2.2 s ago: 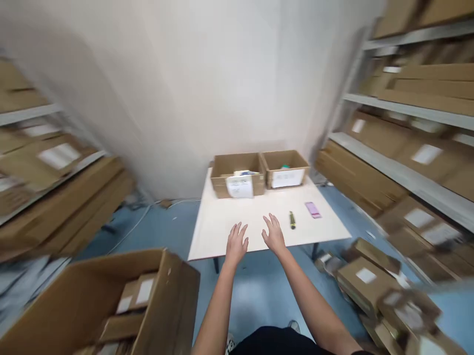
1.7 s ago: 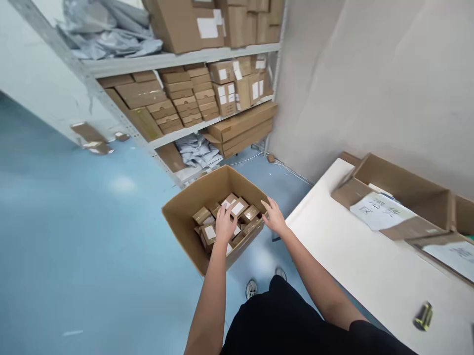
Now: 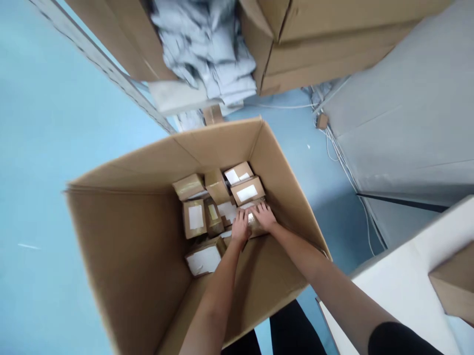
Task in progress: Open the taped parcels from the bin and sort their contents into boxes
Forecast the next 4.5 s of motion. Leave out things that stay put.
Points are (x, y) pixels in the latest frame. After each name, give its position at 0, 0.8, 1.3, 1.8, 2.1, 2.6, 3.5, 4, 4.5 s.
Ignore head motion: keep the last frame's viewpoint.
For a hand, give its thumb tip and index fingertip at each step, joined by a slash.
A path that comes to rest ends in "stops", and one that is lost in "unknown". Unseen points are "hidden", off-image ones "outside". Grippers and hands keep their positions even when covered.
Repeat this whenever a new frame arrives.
small taped cardboard parcel: (253, 219) (431, 353) outside outside outside outside outside outside outside
left hand: (247, 229)/(248, 208) (366, 354)/outside outside outside outside outside outside outside outside
right hand: (258, 225)/(250, 207) outside/(462, 332) outside outside outside unknown

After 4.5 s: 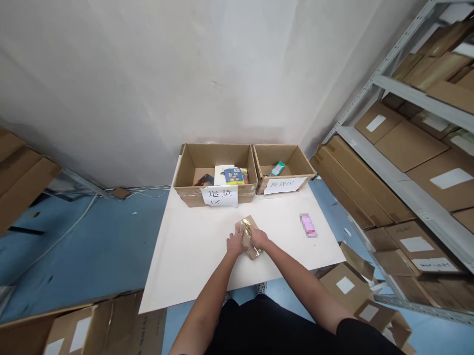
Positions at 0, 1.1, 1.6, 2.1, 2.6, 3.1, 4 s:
small taped cardboard parcel: (249, 238) (251, 238) (250, 236) (250, 237) (251, 238) (259, 233) (253, 236)
black and yellow utility knife: (250, 232) (271, 225) (277, 239) (280, 245) (266, 221) (277, 237) (279, 245)
left hand: (249, 250)/(244, 228) (256, 251)/(245, 238) (260, 244)/(256, 231) (259, 245)/(256, 231) (248, 242)/(240, 235) (257, 247)/(263, 230) (261, 244)/(253, 232)
right hand: (250, 243)/(247, 226) (264, 231)/(272, 222) (273, 234)/(276, 240) (275, 240)/(280, 247) (258, 226)/(265, 225) (270, 238)/(277, 238) (276, 238)/(278, 246)

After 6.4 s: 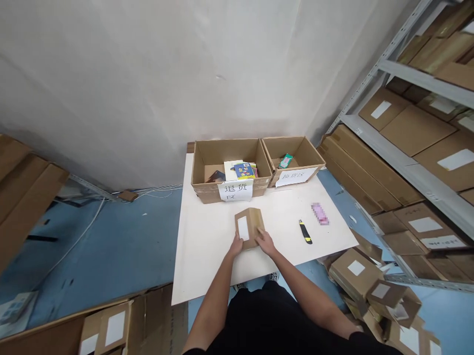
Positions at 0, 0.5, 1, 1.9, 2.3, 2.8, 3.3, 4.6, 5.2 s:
small taped cardboard parcel: (250, 227) (241, 228) (274, 223) (276, 221) (277, 221) (278, 222) (273, 228) stops
black and yellow utility knife: (305, 232) (305, 232) (303, 226) (276, 213) (288, 220) (302, 229) (289, 211) (301, 229) (282, 202)
right hand: (256, 237)/(255, 227) (262, 235)/(258, 223) (303, 232)/(305, 223) (275, 218)/(271, 208) (286, 239)/(282, 225) (297, 230)/(305, 224) (284, 215)/(288, 207) (298, 227)/(299, 231) (276, 207)/(281, 205)

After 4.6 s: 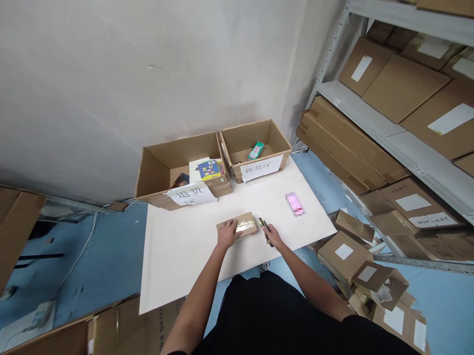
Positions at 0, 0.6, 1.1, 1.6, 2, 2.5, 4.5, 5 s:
small taped cardboard parcel: (237, 228) (235, 226) (233, 229) (234, 226) (233, 226) (233, 225) (227, 236) (224, 238)
black and yellow utility knife: (265, 229) (245, 201) (253, 209) (260, 225) (258, 225) (267, 233) stops
left hand: (239, 232)/(237, 220) (228, 241)/(232, 225) (239, 238)/(231, 222) (247, 232)/(230, 221) (246, 232)/(230, 221) (244, 228)/(231, 221) (224, 234)/(220, 228) (219, 233)/(220, 237)
right hand: (261, 226)/(265, 230) (238, 208)/(245, 204) (246, 218)/(253, 212) (255, 221)/(259, 227) (255, 221)/(258, 228) (263, 230)/(267, 236) unknown

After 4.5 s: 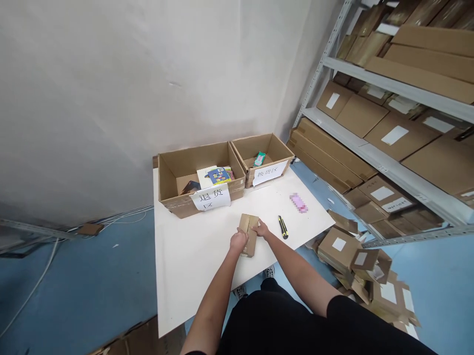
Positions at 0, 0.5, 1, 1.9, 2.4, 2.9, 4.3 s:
left hand: (245, 233)/(239, 228) (242, 231)/(241, 236) (236, 231)/(239, 238) (232, 235)/(234, 231) (241, 247)/(244, 246) (245, 260)/(244, 258) (245, 259)/(247, 248)

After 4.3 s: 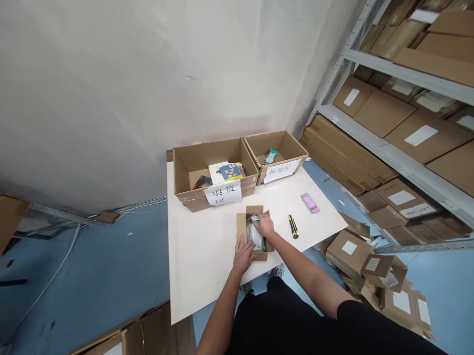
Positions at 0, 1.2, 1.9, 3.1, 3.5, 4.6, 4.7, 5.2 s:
small taped cardboard parcel: (255, 235) (250, 234) (243, 232) (219, 236) stops
small green and white product box: (257, 226) (251, 211) (249, 212) (263, 223) (263, 221) (263, 226) (264, 225) (264, 230)
crumpled white packing wrap: (255, 237) (252, 230) (245, 231) (222, 234) stops
left hand: (255, 256)/(257, 245) (251, 253)/(251, 250) (244, 252)/(242, 251) (259, 231)/(262, 219) (259, 216)/(259, 208) (265, 234)/(262, 218) stops
right hand: (255, 221)/(256, 215) (248, 212)/(246, 204) (248, 210)/(247, 201) (262, 234)/(266, 215) (266, 230)/(268, 216) (270, 225)/(268, 221) (265, 228)/(267, 224) (268, 218)/(271, 211)

